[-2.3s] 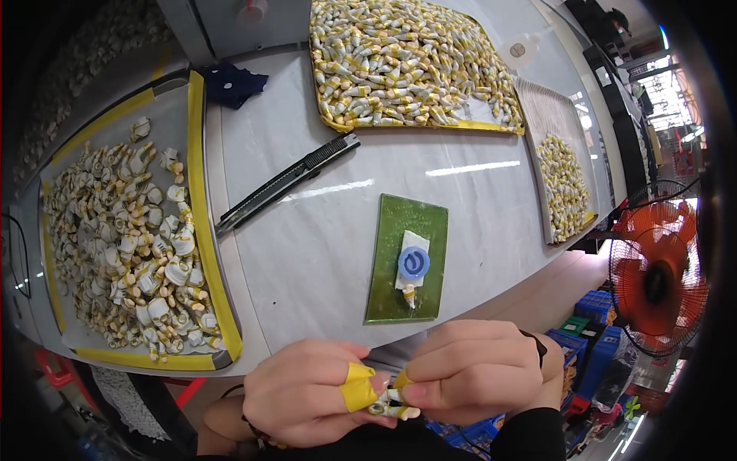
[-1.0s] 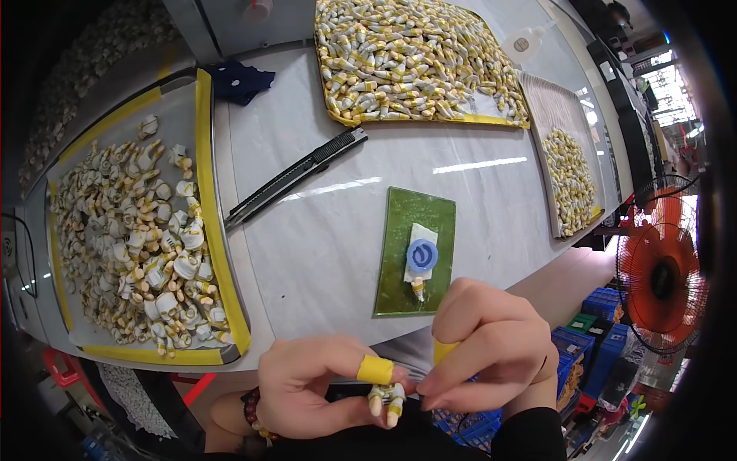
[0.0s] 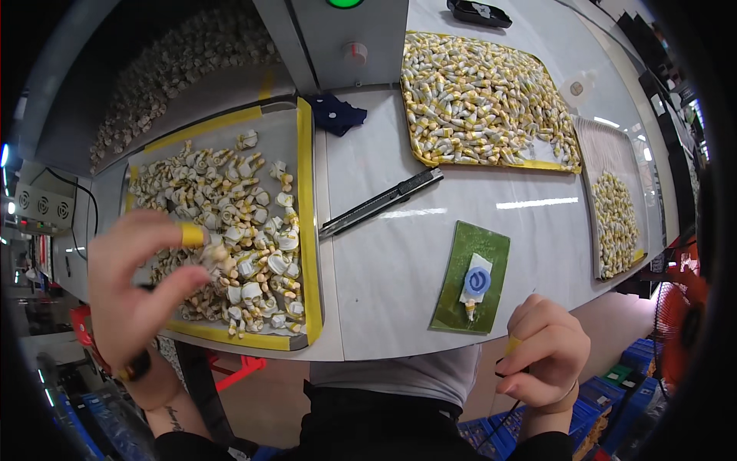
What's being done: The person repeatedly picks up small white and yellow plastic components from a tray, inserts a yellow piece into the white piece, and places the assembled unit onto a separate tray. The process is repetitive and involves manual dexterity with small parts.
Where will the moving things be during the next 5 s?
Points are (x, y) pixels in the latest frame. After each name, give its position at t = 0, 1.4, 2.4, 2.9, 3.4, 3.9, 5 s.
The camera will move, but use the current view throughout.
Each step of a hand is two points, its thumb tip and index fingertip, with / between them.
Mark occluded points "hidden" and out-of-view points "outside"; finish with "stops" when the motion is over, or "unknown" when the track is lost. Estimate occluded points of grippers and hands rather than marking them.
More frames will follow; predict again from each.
white and yellow figurine body: hidden hidden (350, 428) (411, 372) (423, 372) (446, 375) (448, 370)
small white and yellow figurine limb: hidden hidden hidden (493, 291) hidden hidden (463, 375)
left hand: (198, 267)/(184, 230) (198, 112)/(193, 104) (337, 432)/(365, 427) (389, 382)/(434, 358) (397, 374)/(440, 361) (431, 368)/(448, 371) (450, 397)/(449, 356)
right hand: (479, 403)/(501, 372) (570, 239)/(579, 222) (529, 237)/(527, 227) (509, 301)/(506, 289) (504, 310)/(497, 296) (476, 379)/(464, 372) (466, 371)/(476, 364)

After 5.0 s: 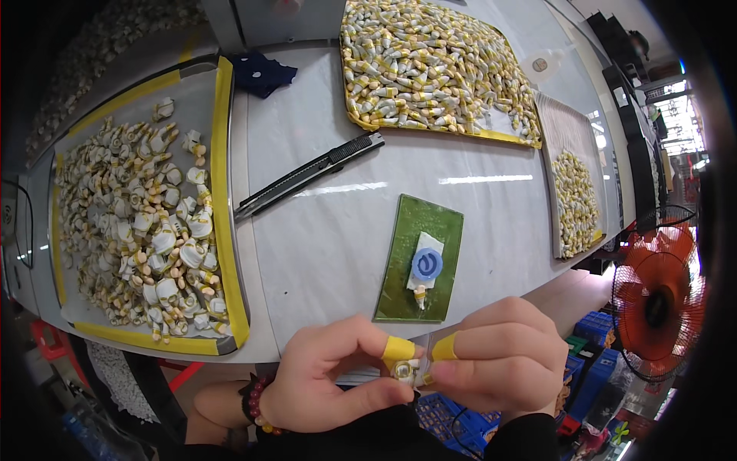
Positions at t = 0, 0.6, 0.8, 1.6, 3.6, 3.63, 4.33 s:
white and yellow figurine body: (404, 371) (380, 399) (377, 397) (371, 393) (390, 405) (390, 405) (389, 391)
small white and yellow figurine limb: (424, 379) (401, 412) (398, 409) (393, 404) (410, 415) (410, 415) (410, 407)
left hand: (410, 402)/(403, 355) (398, 427)/(379, 376) (393, 421)/(376, 375) (382, 416)/(375, 369) (389, 415)/(395, 392) (387, 415)/(400, 396) (406, 391)/(385, 372)
right hand: (425, 372)/(438, 369) (602, 265)/(605, 247) (576, 199)/(579, 188) (579, 185)/(582, 187) (411, 389)/(433, 391) (411, 389)/(433, 392) (409, 384)/(426, 383)

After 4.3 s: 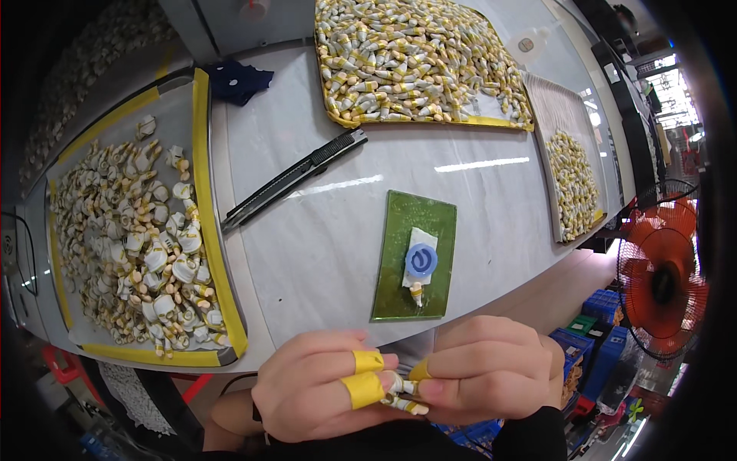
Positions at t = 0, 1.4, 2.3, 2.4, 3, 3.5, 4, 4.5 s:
white and yellow figurine body: hidden hidden hidden hidden outside (328, 408) (349, 388) (384, 379)
left hand: (408, 390)/(382, 374) (69, 105)/(71, 82) (57, 104)/(62, 96) (41, 303)/(49, 238) outside/(352, 458) (300, 435)/(357, 396) (327, 405)/(365, 374) (357, 374)/(401, 370)
right hand: (409, 384)/(425, 384) (454, 375)/(476, 358) (520, 126)/(517, 109) (505, 105)/(499, 90) (489, 91)/(483, 77) (475, 261)/(463, 245) (460, 283)/(454, 267) (453, 351)/(444, 334)

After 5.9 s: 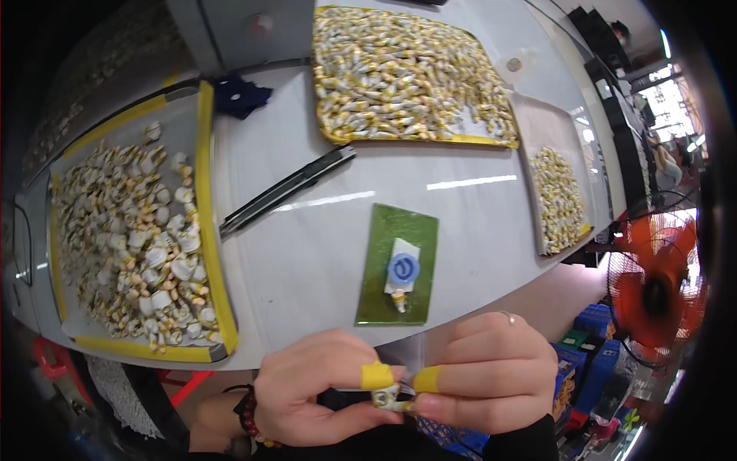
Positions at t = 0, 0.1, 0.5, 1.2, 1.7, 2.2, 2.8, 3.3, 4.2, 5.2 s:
white and yellow figurine body: (386, 396) (383, 395) (342, 392) (326, 389) (333, 396) (338, 404) (351, 410) (365, 413) (365, 411) (370, 423)
small white and yellow figurine limb: (405, 407) (403, 404) (376, 405) (329, 404) (344, 412) (357, 421) (375, 421) (388, 424) (376, 428) (372, 431)
small white and yellow figurine limb: hidden hidden hidden hidden hidden hidden (424, 357) (383, 405) (381, 410) (387, 438)
left hand: (402, 409)/(395, 373) (392, 407)/(387, 372) (328, 418)/(354, 371) (310, 415)/(341, 371) (321, 427)/(347, 380) (343, 432)/(350, 382) (372, 433)/(352, 391) (371, 418)/(366, 395) (368, 406)/(368, 381) (376, 436)/(374, 411)
right hand: (428, 401)/(422, 402) (438, 397)/(437, 397) (577, 199)/(575, 186) (574, 188)/(569, 180) (447, 293)/(440, 274) (430, 289)/(432, 278) (430, 353)/(434, 348) (385, 401)/(403, 400) (388, 416)/(398, 411) (389, 431)/(383, 419)

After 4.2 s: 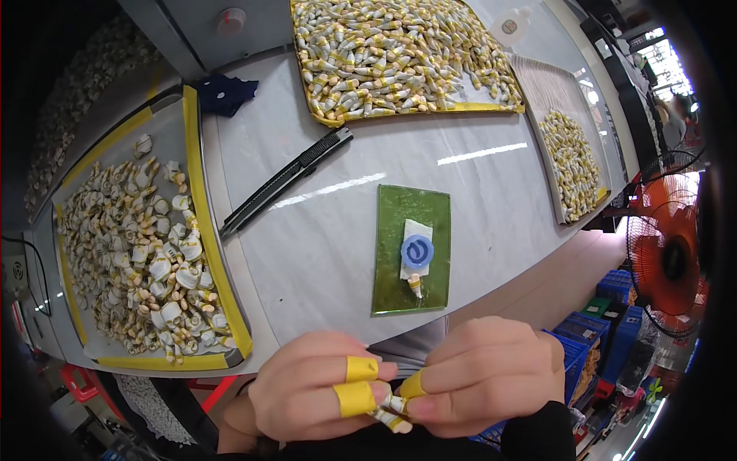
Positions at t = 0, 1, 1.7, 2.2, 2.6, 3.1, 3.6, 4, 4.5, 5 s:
white and yellow figurine body: (383, 407) (390, 418) (390, 429) hidden hidden hidden hidden hidden hidden hidden
small white and yellow figurine limb: (400, 405) (407, 434) hidden hidden hidden hidden hidden hidden hidden hidden
left hand: (388, 399)/(383, 377) (397, 431)/(394, 405) (378, 434)/(373, 406) (165, 330)/(153, 277) (108, 297)/(91, 252) (114, 274)/(96, 199) (147, 211)/(142, 146) (120, 241)/(100, 184) (138, 275)/(126, 203) (119, 83)/(119, 58)
right hand: (408, 409)/(416, 406) (409, 426)/(402, 415) (402, 435)/(401, 426) (454, 383)/(477, 368) (449, 374)/(471, 370) (440, 383)/(466, 380) (442, 373)/(462, 377) (448, 370)/(469, 371) (464, 354)/(485, 357) (479, 341)/(497, 348)

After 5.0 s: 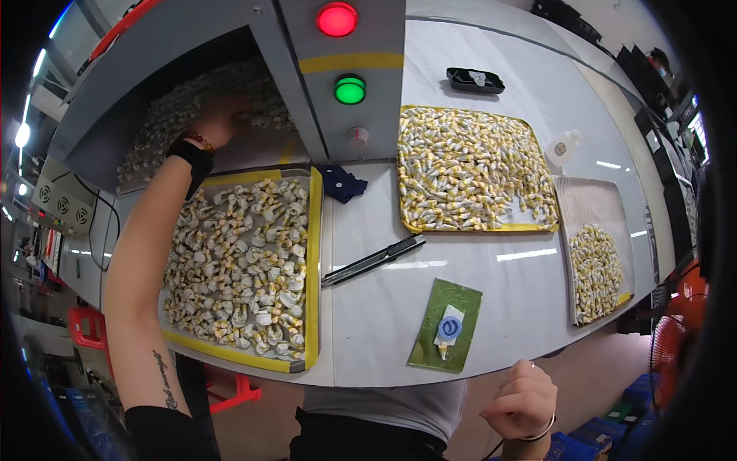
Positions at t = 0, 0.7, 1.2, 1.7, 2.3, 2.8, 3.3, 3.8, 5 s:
white and yellow figurine body: hidden hidden (346, 388) (378, 365) (372, 368) (366, 371) (378, 379) (369, 382) (414, 389)
small white and yellow figurine limb: hidden hidden hidden hidden hidden (475, 336) hidden hidden (445, 396)
left hand: (246, 124)/(248, 101) (223, 260)/(239, 242) (358, 353)/(347, 399) (366, 362)/(408, 342) (348, 370)/(371, 361) (342, 366)/(391, 381) (372, 372)/(403, 377) (350, 382)/(398, 388) (403, 396)/(425, 383)
right hand: (480, 404)/(491, 410) (529, 362)/(534, 357) (528, 198)/(529, 197) (533, 203)/(532, 197) (528, 214)/(523, 208) (486, 339)/(478, 327) (484, 335)/(474, 320) (470, 347)/(470, 335) (450, 394)/(448, 381)

